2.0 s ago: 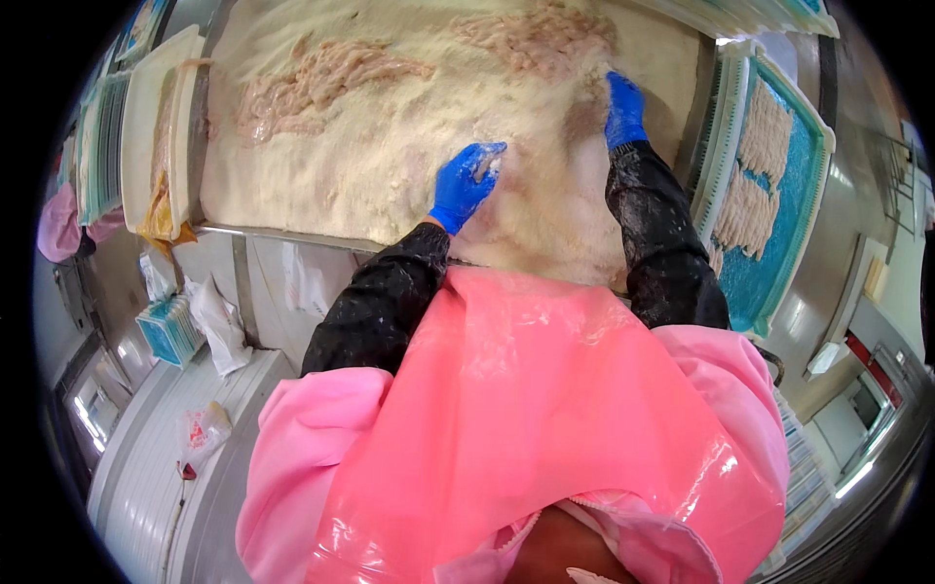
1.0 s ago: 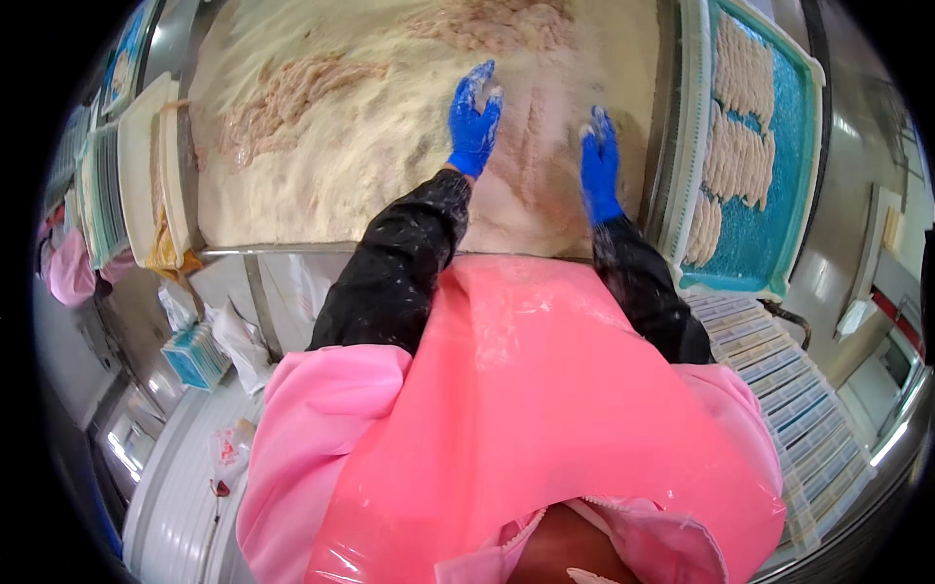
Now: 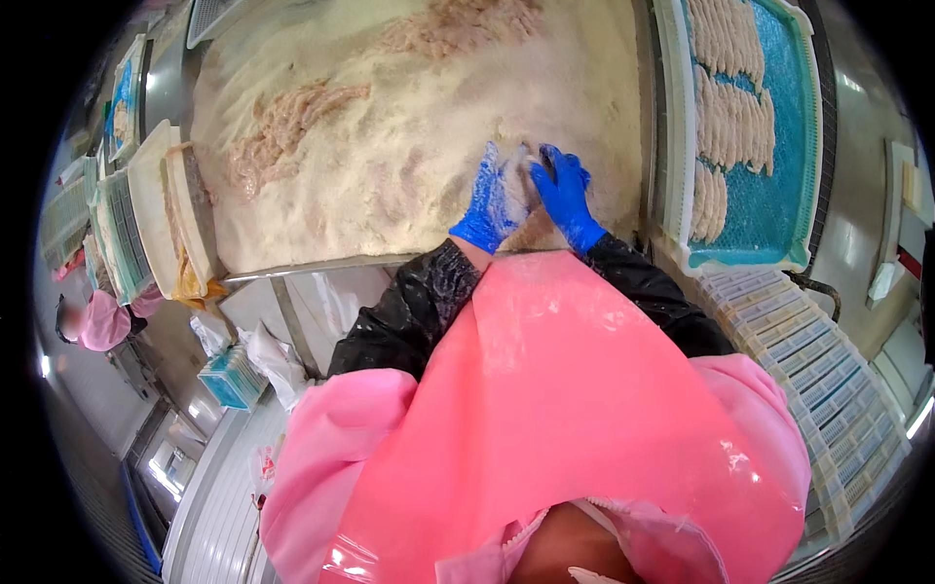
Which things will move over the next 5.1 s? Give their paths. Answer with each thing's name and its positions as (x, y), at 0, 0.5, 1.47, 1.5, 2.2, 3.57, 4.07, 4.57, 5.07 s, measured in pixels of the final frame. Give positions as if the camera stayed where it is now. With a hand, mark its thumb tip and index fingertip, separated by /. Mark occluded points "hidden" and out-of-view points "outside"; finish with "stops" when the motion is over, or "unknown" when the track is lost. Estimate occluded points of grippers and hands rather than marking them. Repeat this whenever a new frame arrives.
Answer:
flour-coated meat strip: (523, 178) (781, 96) (744, 41) (743, 42) (760, 46) stops
flour-coated meat strip: hidden hidden hidden hidden hidden hidden (518, 41) (530, 75) (530, 132)
left hand: (508, 150)/(539, 150) (482, 135)/(509, 152) (473, 138)/(498, 153) (473, 138)/(500, 153) (473, 161)/(490, 164) (485, 98)/(496, 82) (485, 145)/(496, 145) (419, 132)/(417, 115) (529, 129)/(524, 108)
right hand: (537, 162)/(542, 147) (800, 108)/(789, 103) (757, 65)/(758, 59) (756, 71)/(757, 61) (541, 68)/(550, 50) (504, 117)/(506, 96) (526, 42)/(527, 42) (543, 115)/(552, 105) (538, 135)/(541, 111)

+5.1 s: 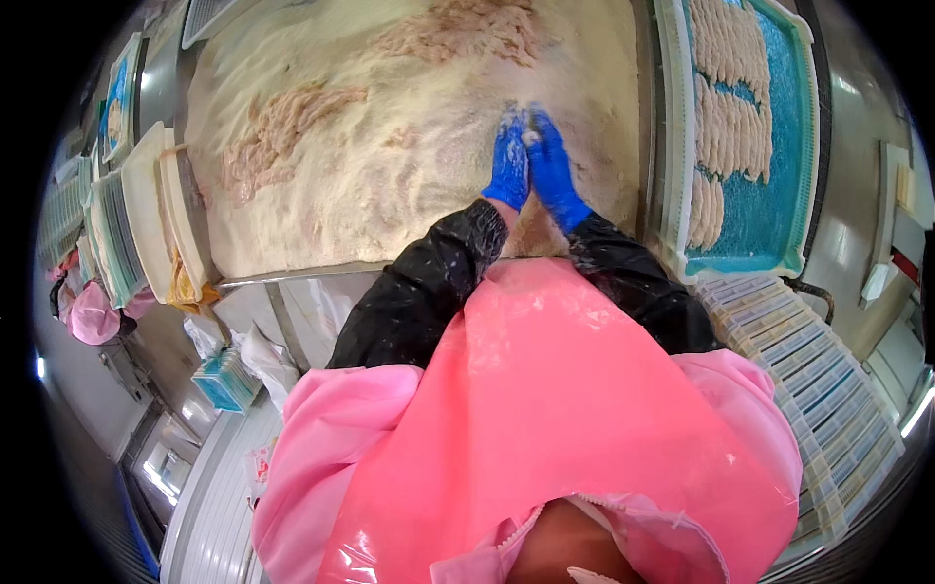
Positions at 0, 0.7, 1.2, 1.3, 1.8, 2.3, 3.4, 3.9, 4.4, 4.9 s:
flour-coated meat strip: (527, 137) (556, 157) (795, 132) (766, 138) stops
flour-coated meat strip: hidden hidden hidden hidden hidden (540, 35) hidden (539, 144) (742, 209) (724, 214)
left hand: (527, 134)/(522, 113) (512, 143)/(531, 148) (487, 133)/(527, 141) (486, 134)/(526, 142) (466, 165)/(482, 153) (487, 184)/(492, 169) (484, 105)/(510, 95) (533, 138)/(553, 128) (495, 149)/(508, 142) (488, 150)/(501, 143)
right hand: (536, 141)/(539, 116) (572, 156)/(562, 161) (787, 140)/(787, 128) (772, 139)/(773, 127) (677, 65)/(659, 44) (540, 25)/(544, 16) (511, 131)/(513, 100) (544, 145)/(552, 126) (745, 214)/(734, 200) (730, 205)/(727, 187)

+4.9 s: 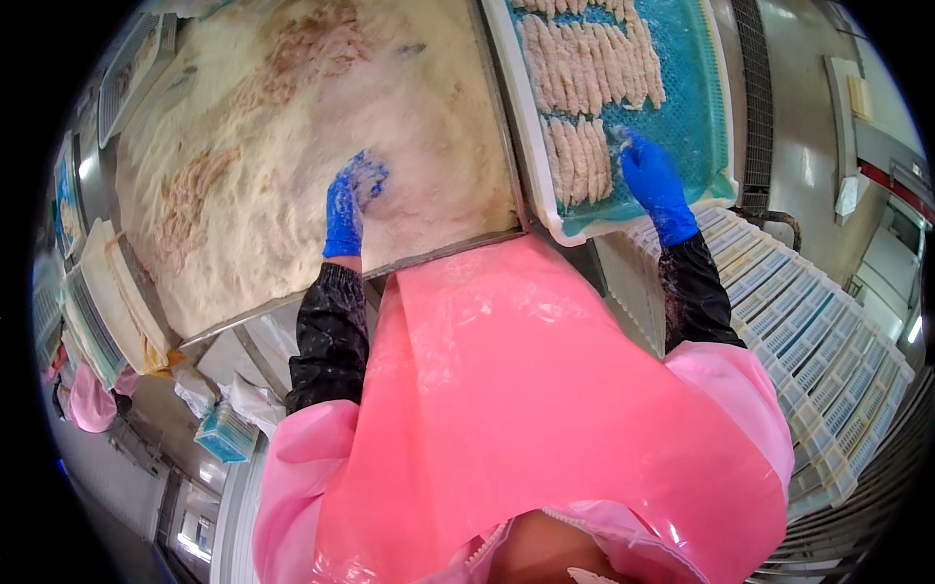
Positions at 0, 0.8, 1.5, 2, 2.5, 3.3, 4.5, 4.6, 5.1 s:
flour-coated meat strip: hidden (376, 47) (386, 153) (382, 156) (376, 160) (613, 158) stops
flour-coated meat strip: hidden hidden hidden hidden hidden hidden (339, 53) (340, 74) (347, 167)
left hand: (353, 167)/(367, 154) (339, 184)/(353, 173) (329, 169)/(319, 151) (362, 128)/(389, 115) (358, 159)/(391, 146) (344, 160)/(366, 153) (346, 181)/(365, 168) (343, 181)/(350, 164) (337, 150)/(356, 135)
right hand: (621, 148)/(615, 129) (392, 49)/(399, 35) (418, 157)/(424, 138) (373, 148)/(377, 117) (414, 151)/(418, 139) (631, 139)/(626, 124) (348, 62)/(342, 50) (379, 103)/(366, 94) (351, 175)/(341, 144)

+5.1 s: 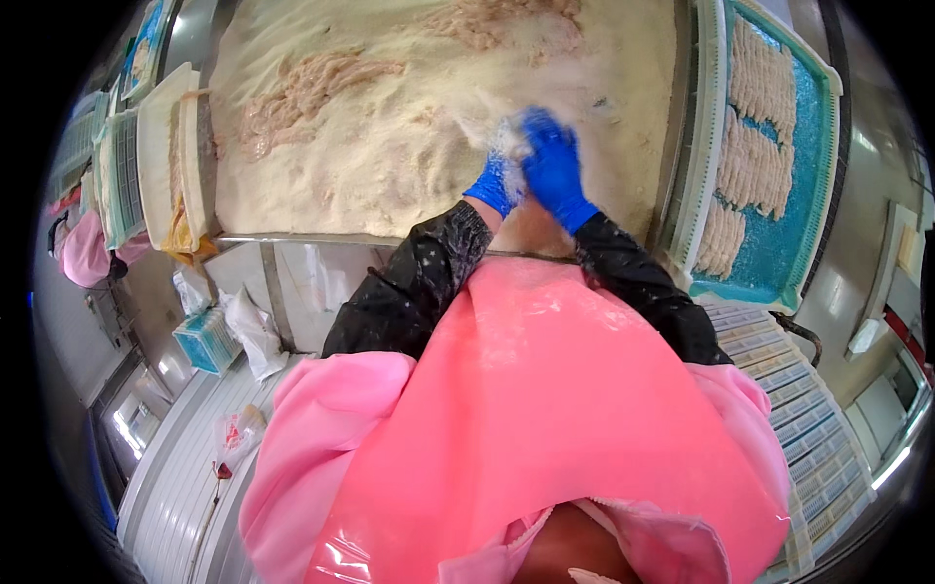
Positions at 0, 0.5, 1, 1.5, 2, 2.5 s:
flour-coated meat strip: (514, 143) (427, 166) (455, 144) (506, 152) (556, 171) (652, 191)
small floured meat scrap: (427, 115) (452, 101) (497, 110) (525, 166) hidden hidden
left hand: (508, 122)/(533, 118) (430, 170)/(434, 154) (425, 132)/(446, 104) (491, 124)/(495, 96) (556, 146)/(556, 109) (654, 164)/(649, 119)
right hand: (518, 153)/(521, 119) (444, 108)/(450, 101) (512, 116)/(507, 99) (537, 167)/(538, 149) (585, 179)/(593, 152) (680, 205)/(664, 142)

